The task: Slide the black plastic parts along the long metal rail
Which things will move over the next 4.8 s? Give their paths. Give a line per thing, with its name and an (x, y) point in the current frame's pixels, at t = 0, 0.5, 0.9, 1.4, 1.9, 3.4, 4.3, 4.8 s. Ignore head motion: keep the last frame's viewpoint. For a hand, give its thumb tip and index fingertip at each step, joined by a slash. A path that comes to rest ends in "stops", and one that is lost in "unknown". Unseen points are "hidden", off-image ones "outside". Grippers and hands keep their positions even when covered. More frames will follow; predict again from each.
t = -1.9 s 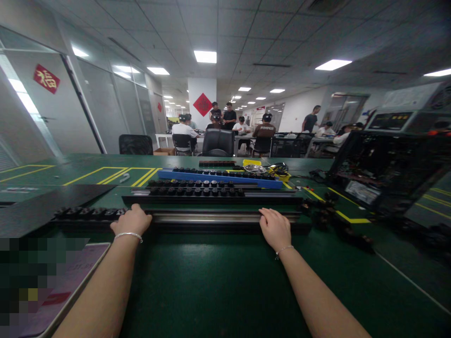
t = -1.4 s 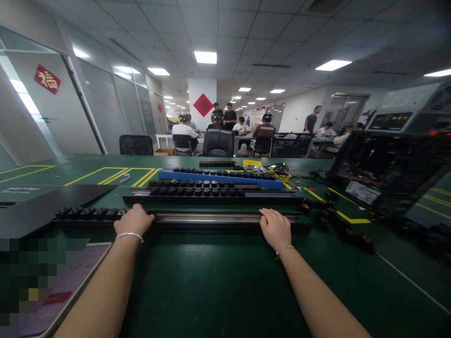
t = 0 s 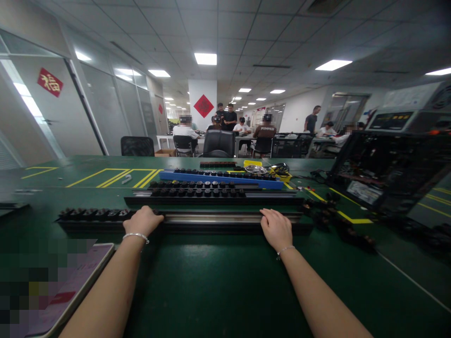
small black plastic part: (158, 214) (161, 214) (163, 214) (164, 214) (166, 214) (175, 214) (181, 214) (184, 214)
left hand: (163, 216)/(154, 216) (166, 216)/(156, 215) (167, 216)/(158, 214) (167, 217)/(158, 214) (170, 216)/(161, 214) (180, 215)/(171, 215) (187, 215)/(177, 215) (189, 215)/(179, 216)

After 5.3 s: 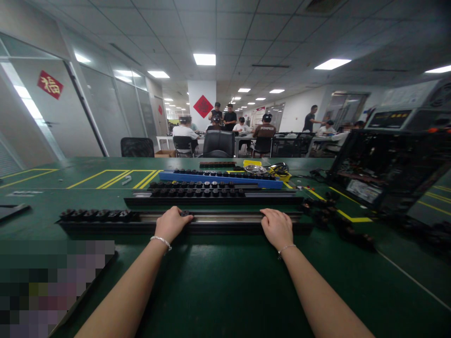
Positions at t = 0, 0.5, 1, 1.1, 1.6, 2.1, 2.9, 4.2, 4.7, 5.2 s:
small black plastic part: (185, 214) (188, 214) (190, 215) (191, 215) (193, 216) (196, 215) (201, 216) (209, 217) (213, 217) (216, 217)
left hand: (191, 216)/(181, 216) (193, 216)/(184, 216) (195, 217)/(186, 216) (195, 217)/(187, 216) (196, 217)/(189, 216) (199, 217)/(191, 217) (200, 218)/(196, 217) (203, 219)/(204, 217) (207, 221)/(209, 219) (208, 225)/(212, 219)

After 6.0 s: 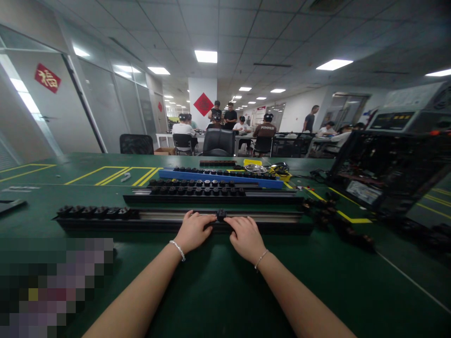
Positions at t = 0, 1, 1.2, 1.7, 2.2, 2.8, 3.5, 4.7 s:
small black plastic part: (221, 215) (225, 216) (227, 216) (229, 216) (231, 216) (233, 216) (236, 216) (241, 216)
right hand: (234, 233)/(224, 220) (237, 232)/(228, 221) (238, 232)/(230, 221) (239, 231)/(230, 221) (240, 230)/(232, 221) (242, 229)/(235, 222) (239, 224)/(238, 224) (244, 221)/(245, 226)

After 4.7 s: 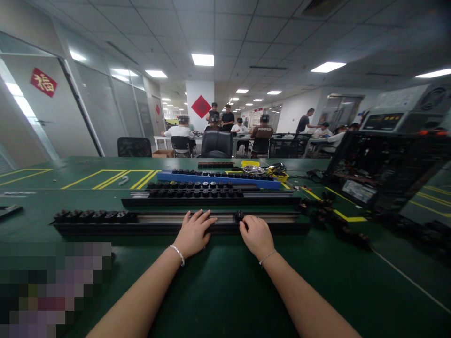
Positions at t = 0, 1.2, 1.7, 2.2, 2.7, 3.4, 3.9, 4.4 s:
small black plastic part: (240, 217) (240, 216) (241, 216) (245, 216) (248, 217) (252, 217) (254, 217) (257, 217)
right hand: (242, 222)/(243, 227) (243, 222)/(243, 227) (244, 222)/(244, 227) (248, 220)/(248, 227) (250, 219)/(251, 227) (249, 217)/(252, 213) (251, 217)/(253, 216) (254, 217)/(257, 219)

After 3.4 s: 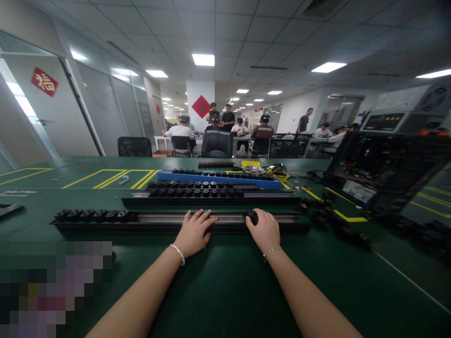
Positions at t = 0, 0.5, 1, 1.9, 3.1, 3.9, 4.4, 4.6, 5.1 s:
small black plastic part: (252, 217) (254, 217) (257, 217) (262, 217) (271, 217) (277, 217) (280, 217) (282, 217) (286, 217)
right hand: (249, 217)/(252, 213) (251, 217)/(253, 215) (254, 217)/(257, 218) (259, 217)/(262, 219) (267, 216)/(270, 220) (273, 217)/(276, 221) (276, 217)/(279, 221) (278, 217)/(281, 221) (282, 217)/(285, 221)

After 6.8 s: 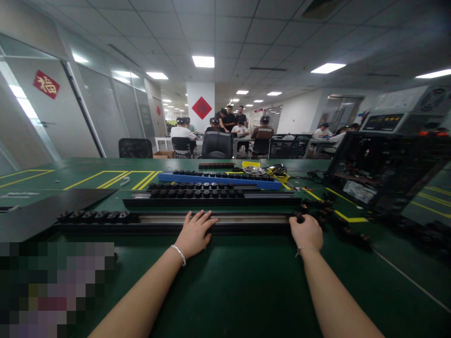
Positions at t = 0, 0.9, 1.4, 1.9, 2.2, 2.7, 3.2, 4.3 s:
small black plastic part: (300, 218) (305, 219) (308, 219) (311, 220) (313, 220) (318, 221) (328, 226) (341, 228)
right hand: (295, 218)/(298, 218) (300, 217)/(303, 218) (303, 218)/(307, 218) (307, 218)/(311, 218) (308, 218)/(312, 218) (312, 218)/(317, 219) (319, 224)/(326, 227) (332, 234)/(340, 230)

